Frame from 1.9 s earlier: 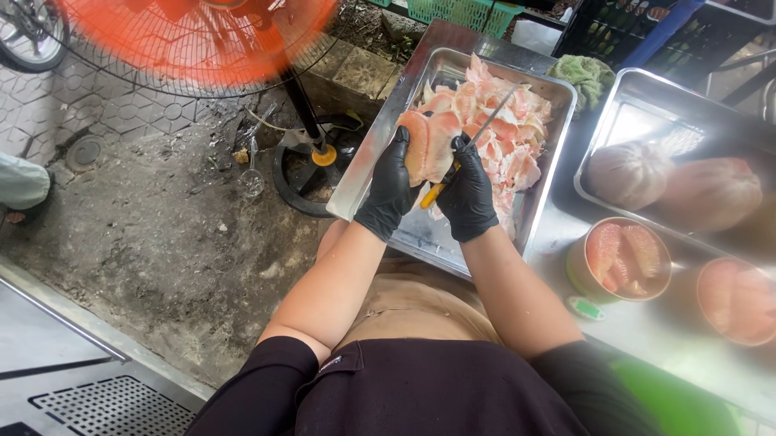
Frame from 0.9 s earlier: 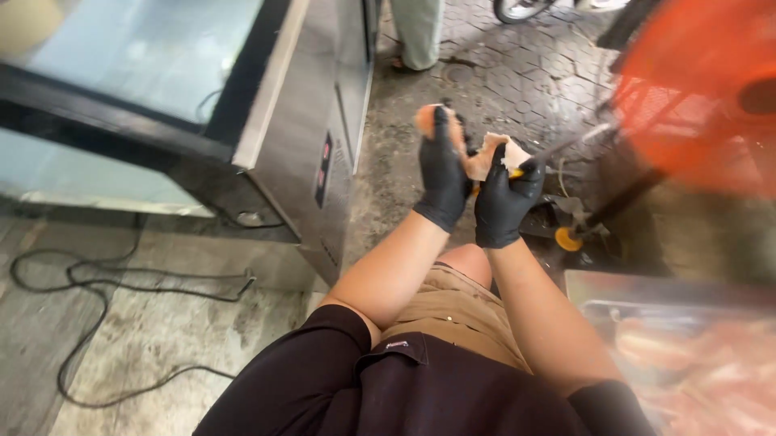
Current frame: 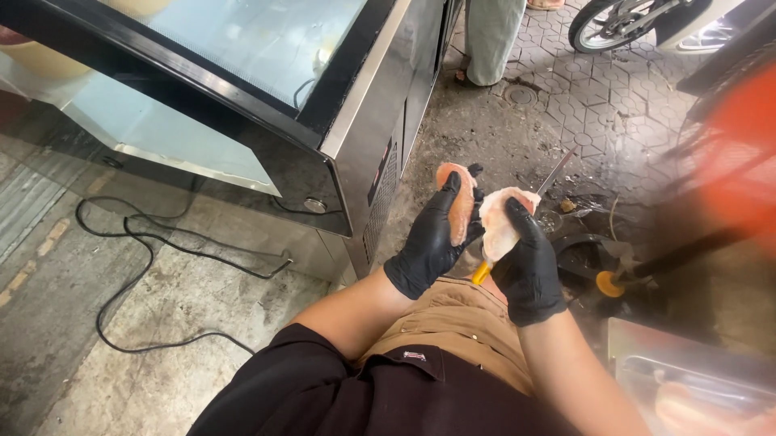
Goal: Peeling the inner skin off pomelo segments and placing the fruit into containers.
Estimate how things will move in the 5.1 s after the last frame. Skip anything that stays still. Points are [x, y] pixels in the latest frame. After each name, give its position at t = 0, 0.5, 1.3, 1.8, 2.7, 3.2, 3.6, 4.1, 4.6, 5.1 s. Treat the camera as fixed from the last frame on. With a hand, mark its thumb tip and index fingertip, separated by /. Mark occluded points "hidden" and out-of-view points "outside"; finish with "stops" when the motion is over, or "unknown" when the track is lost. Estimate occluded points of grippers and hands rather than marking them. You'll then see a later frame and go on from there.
yellow-handled knife: [524, 216] [536, 211] [623, 254] outside outside outside outside outside outside outside
pink pomelo segment: [457, 200] [463, 195] [538, 218] [750, 420] outside outside outside outside outside outside
pale pomelo membrane piece: [503, 218] [513, 217] [602, 252] hidden hidden hidden hidden hidden hidden hidden
left hand: [447, 176]/[473, 171] [458, 174]/[480, 173] [539, 196]/[560, 203] [724, 421]/[756, 418] outside outside outside outside outside outside
right hand: [516, 202]/[503, 199] [525, 204]/[513, 204] [612, 239]/[600, 235] outside outside outside outside outside outside outside

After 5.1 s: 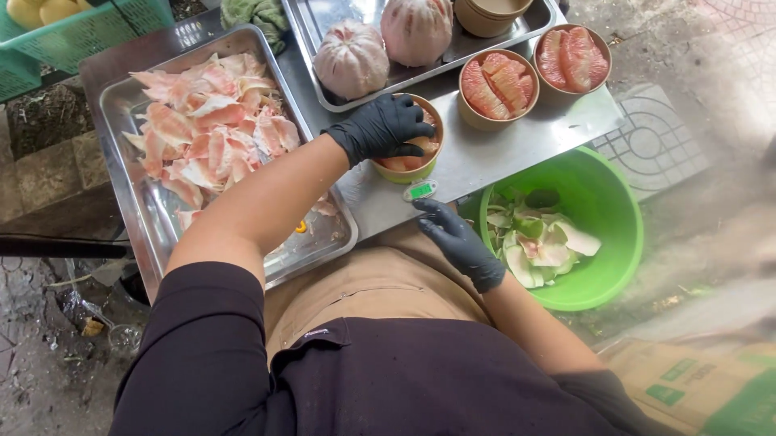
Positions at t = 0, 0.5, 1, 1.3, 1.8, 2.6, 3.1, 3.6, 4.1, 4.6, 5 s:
yellow-handled knife: [291, 208] [291, 208] [291, 208] [291, 208] [291, 208] [291, 208] [291, 208] [291, 208] [291, 208] [267, 212] [287, 156]
pink pomelo segment: [418, 131] [429, 125] [428, 124] [424, 137] [421, 130] [420, 134] [418, 129] [402, 123] stops
thick pomelo wedge: [189, 222] [189, 222] [189, 222] [189, 222] [189, 222] [189, 222] [189, 222] [189, 222] [189, 222] [189, 222] [220, 223]
left hand: [418, 153]/[430, 137] [440, 106]/[438, 112] [440, 120]/[440, 130] [415, 168]/[435, 132] [413, 154]/[417, 121] [404, 155]/[418, 123] [408, 152]/[409, 136] [396, 140]/[391, 132] [257, 183]/[232, 142] [178, 234]/[164, 225] [222, 244]/[185, 228]
right hand: [422, 225]/[417, 202] [486, 154]/[476, 137] [467, 122]/[465, 99] [433, 133]/[421, 109] [433, 125]/[426, 109] [433, 135]/[438, 117] [431, 136]/[429, 119] [434, 125]/[442, 112] [317, 138]/[295, 106] [263, 224]/[265, 209] [293, 176]/[286, 152]

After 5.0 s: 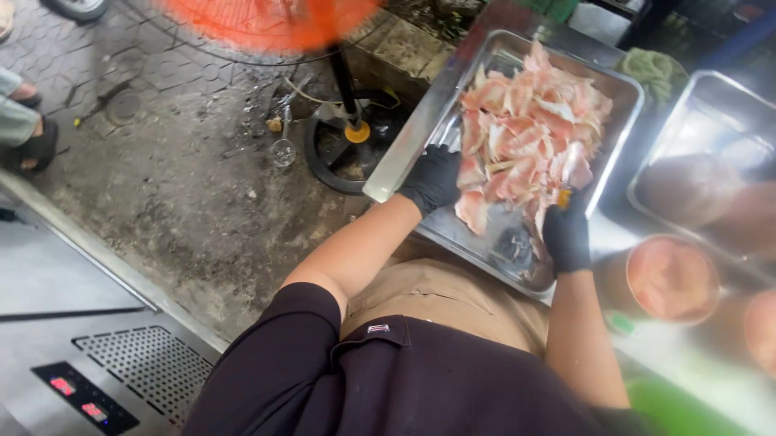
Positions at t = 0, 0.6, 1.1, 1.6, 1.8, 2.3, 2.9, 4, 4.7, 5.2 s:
yellow-handled knife: [566, 188] [528, 137] [518, 99] [470, 172] [488, 168] [474, 179] [467, 156] [508, 171] [555, 154] [531, 163]
thick pomelo wedge: [468, 172] [466, 137] [469, 127] [467, 115] [468, 113] [465, 120] [472, 116] [474, 134] [517, 133] [482, 123]
left hand: [456, 186]/[453, 151] [403, 120]/[464, 117] [448, 115]/[474, 112] [446, 116]/[459, 110] [473, 137]/[461, 108] [445, 125]/[457, 114] [446, 126]/[456, 125] [455, 129]/[473, 110] [488, 114]/[512, 95] [462, 81]/[493, 80]
right hand: [550, 203]/[569, 185] [485, 163]/[500, 136] [514, 133]/[524, 101] [483, 191]/[491, 143] [488, 189]/[498, 156] [482, 193]/[492, 147] [475, 173]/[485, 128] [514, 194]/[530, 149] [513, 166]/[525, 145] [535, 190]/[544, 147]

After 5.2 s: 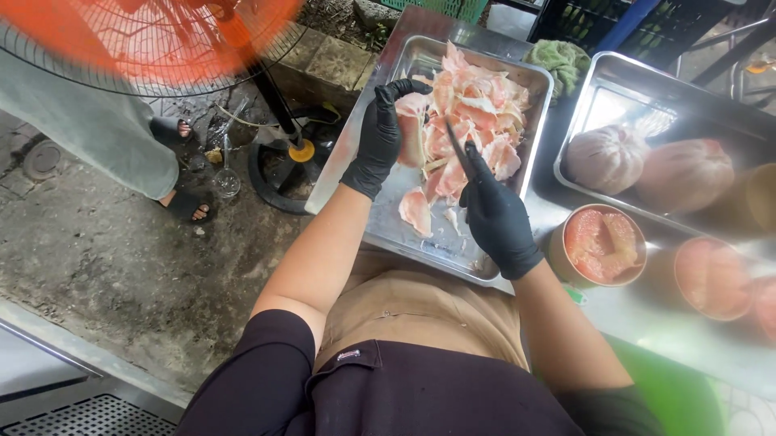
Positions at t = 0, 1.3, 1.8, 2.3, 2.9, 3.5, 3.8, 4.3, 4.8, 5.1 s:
yellow-handled knife: [463, 162] [448, 219] stops
thick pomelo wedge: [411, 131] [416, 150] [431, 143] [400, 152] [365, 153] [381, 147] [392, 167] [415, 167] [407, 145] [402, 128]
left hand: [385, 92]/[416, 87] [361, 99]/[421, 108] [422, 155]/[415, 129] [402, 161]/[390, 134] [378, 172]/[338, 138] [390, 166]/[363, 142] [404, 179]/[395, 161] [410, 175]/[412, 138] [398, 152]/[411, 122] [415, 133]/[418, 116]
right hand: [471, 188]/[472, 145] [449, 178]/[453, 147] [422, 164]/[451, 124] [403, 177]/[409, 148] [380, 179]/[375, 171] [382, 161]/[387, 162] [394, 169]/[402, 165] [426, 157]/[428, 161] [455, 135]/[443, 142] [450, 120]/[436, 107]

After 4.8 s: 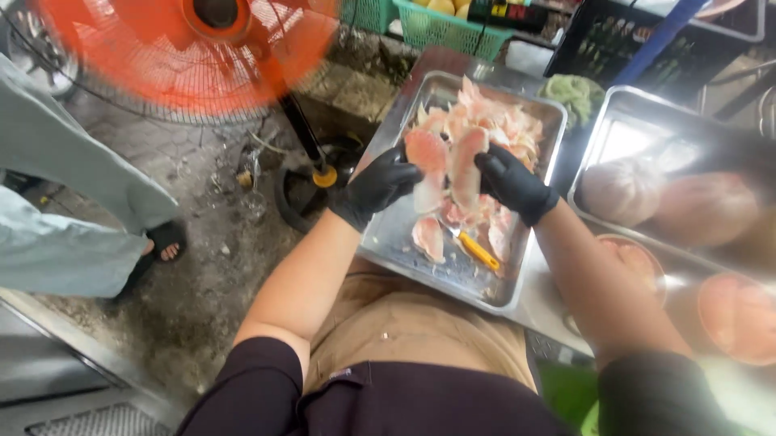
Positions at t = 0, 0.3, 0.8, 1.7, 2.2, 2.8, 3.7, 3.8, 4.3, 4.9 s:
yellow-handled knife: [462, 237] [462, 237] [461, 235] [459, 232] [484, 187] [451, 204] [446, 188] [449, 184] [442, 174] [467, 169]
thick pomelo wedge: [426, 167] [422, 151] [374, 136] [419, 173] [421, 176] [438, 180] [434, 185] [440, 184] [434, 188] [440, 196]
pomelo segment with pale skin: [467, 167] [461, 154] [432, 232] [431, 257] stops
left hand: [417, 173]/[430, 146] [433, 155]/[437, 141] [334, 131]/[371, 110] [408, 157]/[425, 151] [411, 159]/[422, 160] [428, 162]/[444, 150] [429, 178]/[437, 161] [426, 174]/[438, 164] [423, 173]/[439, 165] [433, 178]/[449, 170]
right hand: [471, 159]/[460, 165] [467, 145]/[454, 133] [444, 214]/[444, 195] [459, 237]/[462, 218] [483, 212]/[480, 195] [462, 224]/[457, 193] [456, 205]/[465, 164] [455, 204]/[464, 164] [450, 192]/[459, 149] [474, 171]/[462, 165]

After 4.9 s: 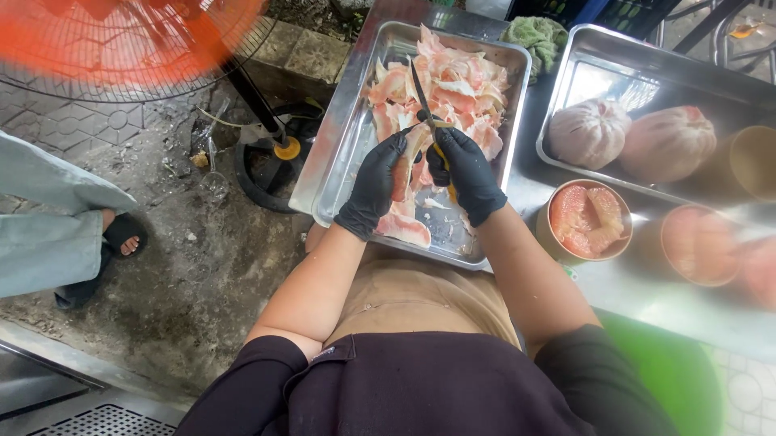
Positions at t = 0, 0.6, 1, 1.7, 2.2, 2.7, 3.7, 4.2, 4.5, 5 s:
yellow-handled knife: [433, 128] [445, 160] [435, 180] [434, 189] [437, 141] [442, 146] [473, 125] [459, 125] [531, 64] [446, 127]
thick pomelo wedge: [409, 161] [393, 146] [387, 144] [395, 149] [406, 156] [414, 143] [393, 124] [401, 144] [398, 154] [413, 142]
pale pomelo membrane piece: hidden hidden hidden hidden hidden hidden [440, 132] [441, 114] [506, 64] hidden
left hand: [398, 142]/[415, 132] [382, 132]/[388, 113] [377, 129]/[383, 110] [386, 136]/[392, 118] [392, 134]/[408, 117] [409, 141]/[410, 117] [369, 98]/[400, 93] [399, 115]/[405, 118] [412, 123]/[412, 139] [418, 112]/[415, 131]
right hand: [441, 130]/[427, 125] [450, 157]/[457, 131] [456, 200]/[433, 162] [456, 201]/[429, 169] [417, 168]/[419, 154] [424, 143]/[431, 138] [438, 142]/[448, 135] [443, 134]/[443, 125] [501, 81]/[502, 75] [426, 144]/[422, 135]

